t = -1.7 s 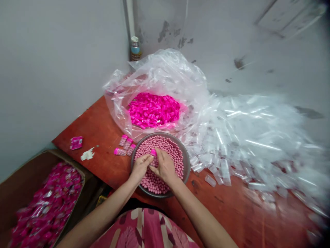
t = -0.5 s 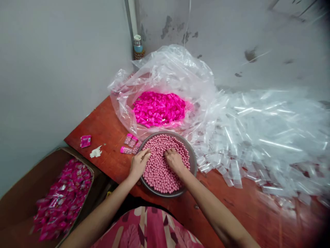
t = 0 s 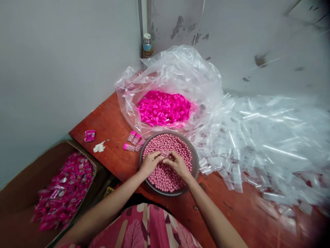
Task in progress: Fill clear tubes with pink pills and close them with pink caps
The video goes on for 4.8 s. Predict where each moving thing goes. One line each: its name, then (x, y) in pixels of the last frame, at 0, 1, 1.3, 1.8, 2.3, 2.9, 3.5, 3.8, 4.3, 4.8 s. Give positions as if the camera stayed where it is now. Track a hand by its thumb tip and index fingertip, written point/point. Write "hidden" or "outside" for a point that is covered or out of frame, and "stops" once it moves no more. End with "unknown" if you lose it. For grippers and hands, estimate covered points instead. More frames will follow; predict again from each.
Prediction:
clear tube: (165, 156) (154, 148) (150, 145) (160, 147) (169, 158) (171, 163) (150, 147) (140, 144) (135, 144) (135, 144)
pink cap: hidden hidden hidden (163, 145) (173, 156) (175, 161) (153, 143) (147, 146) (138, 150) (138, 150)
clear tube: hidden hidden hidden hidden hidden hidden hidden (211, 170) (202, 175) (168, 156)
left hand: (163, 157)/(166, 152) (152, 148)/(155, 145) (148, 143)/(151, 141) (159, 147)/(161, 142) (172, 160)/(177, 157) (173, 163)/(179, 159) (153, 148)/(154, 141) (154, 148)/(154, 142) (196, 182)/(201, 178) (148, 157)/(152, 153)
right hand: (165, 159)/(165, 154) (155, 119)/(153, 118) (153, 115)/(153, 115) (165, 147)/(160, 140) (175, 163)/(171, 156) (180, 163)/(172, 158) (191, 162)/(187, 158) (211, 168)/(214, 169) (207, 180)/(207, 173) (169, 157)/(167, 158)

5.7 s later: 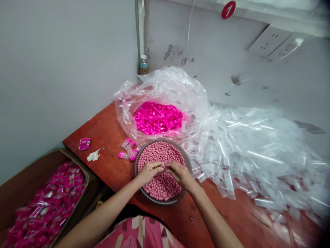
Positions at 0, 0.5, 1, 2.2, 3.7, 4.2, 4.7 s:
clear tube: (164, 167) (153, 162) (150, 159) (163, 162) (158, 169) (154, 168) (124, 147)
pink cap: hidden hidden hidden (166, 158) (160, 166) (156, 162) (127, 143)
left hand: (163, 168)/(167, 164) (151, 156)/(154, 156) (146, 152)/(150, 151) (166, 164)/(169, 164) (159, 168)/(163, 167) (160, 164)/(160, 162) (134, 149)/(130, 144)
right hand: (168, 171)/(164, 167) (162, 129)/(161, 129) (154, 119)/(155, 119) (173, 166)/(168, 159) (163, 174)/(159, 161) (153, 172)/(159, 158) (199, 170)/(204, 172)

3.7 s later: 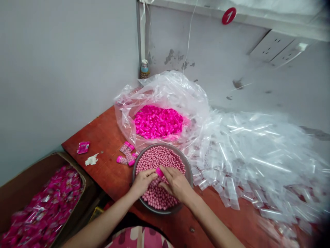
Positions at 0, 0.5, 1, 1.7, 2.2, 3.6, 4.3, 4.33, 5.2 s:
clear tube: (157, 176) (153, 174) (123, 151) (125, 150) stops
pink cap: (159, 172) (155, 168) (126, 147) (132, 148) stops
clear tube: hidden hidden (199, 180) (172, 161) (157, 165) (145, 156) (159, 166) (159, 167) (166, 179)
pink cap: hidden hidden hidden hidden hidden hidden (168, 159) (168, 160) (172, 173)
left hand: (158, 175)/(162, 175) (159, 172)/(159, 169) (132, 154)/(129, 149) (144, 164)/(146, 158) (154, 169)/(156, 160) (144, 156)/(148, 154) (158, 165)/(161, 159) (158, 166)/(161, 161) (162, 180)/(166, 174)
right hand: (161, 183)/(158, 168) (151, 180)/(158, 165) (200, 178)/(206, 181) (171, 164)/(167, 164) (158, 168)/(157, 162) (165, 129)/(164, 131) (173, 158)/(172, 158) (174, 159)/(173, 159) (174, 178)/(170, 167)

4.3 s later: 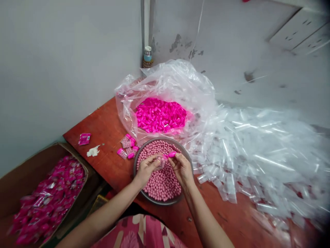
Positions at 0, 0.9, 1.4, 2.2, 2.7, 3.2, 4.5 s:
clear tube: (161, 162) (168, 173) (163, 178) (165, 180) (152, 164) (134, 152) hidden
pink cap: (170, 155) (174, 168) (167, 177) (170, 179) (156, 160) hidden hidden
clear tube: hidden hidden hidden hidden hidden (205, 177) (165, 168)
left hand: (160, 161)/(163, 155) (164, 174)/(167, 169) (165, 177)/(169, 176) (166, 178)/(172, 173) (150, 163)/(151, 156) (141, 154)/(140, 148) (167, 155)/(165, 141)
right hand: (176, 154)/(175, 154) (176, 173)/(172, 162) (170, 182)/(165, 175) (173, 177)/(169, 176) (184, 171)/(180, 166) (202, 176)/(209, 179) (166, 170)/(163, 171)

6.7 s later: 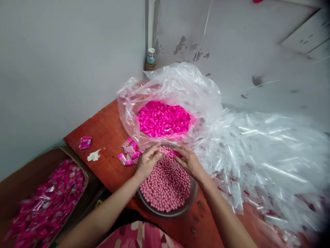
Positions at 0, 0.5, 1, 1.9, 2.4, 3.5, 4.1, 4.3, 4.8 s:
clear tube: (162, 151) (179, 177) (172, 184) (170, 188) (133, 155) hidden hidden hidden hidden
pink cap: (171, 154) (185, 177) (176, 184) (174, 187) (137, 150) hidden hidden hidden hidden
clear tube: (176, 164) (176, 164) (176, 164) (176, 164) (177, 166) (161, 167) (167, 176) (168, 174) (154, 165)
left hand: (162, 155)/(164, 149) (178, 180)/(181, 174) (176, 186)/(180, 185) (170, 187)/(176, 181) (134, 156)/(133, 150) (149, 171)/(151, 164) (167, 179)/(169, 171) (165, 177)/(167, 170) (153, 165)/(155, 160)
right hand: (175, 157)/(171, 150) (188, 183)/(183, 171) (176, 189)/(171, 178) (175, 183)/(171, 179) (179, 166)/(181, 165) (159, 170)/(157, 168) (174, 179)/(170, 173) (177, 177)/(174, 169) (170, 135)/(168, 135)

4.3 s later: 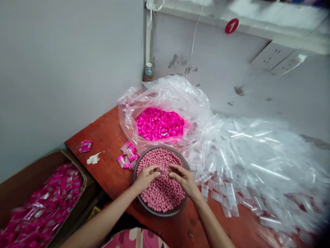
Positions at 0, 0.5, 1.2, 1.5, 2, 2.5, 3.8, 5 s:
clear tube: (163, 171) (150, 161) (145, 154) (145, 155) (160, 164) (169, 181) hidden hidden
pink cap: hidden hidden hidden hidden (163, 159) (171, 177) hidden hidden
clear tube: hidden hidden hidden hidden hidden hidden (207, 182) (163, 184)
left hand: (161, 173)/(163, 167) (150, 162)/(152, 159) (146, 157)/(148, 154) (145, 158)/(147, 154) (163, 166)/(166, 164) (172, 183)/(169, 188) unknown
right hand: (171, 172)/(169, 165) (166, 137)/(164, 137) (156, 136)/(154, 136) (160, 135)/(160, 132) (167, 167)/(163, 160) (178, 187)/(171, 174) (199, 184)/(202, 179) (171, 190)/(168, 186)

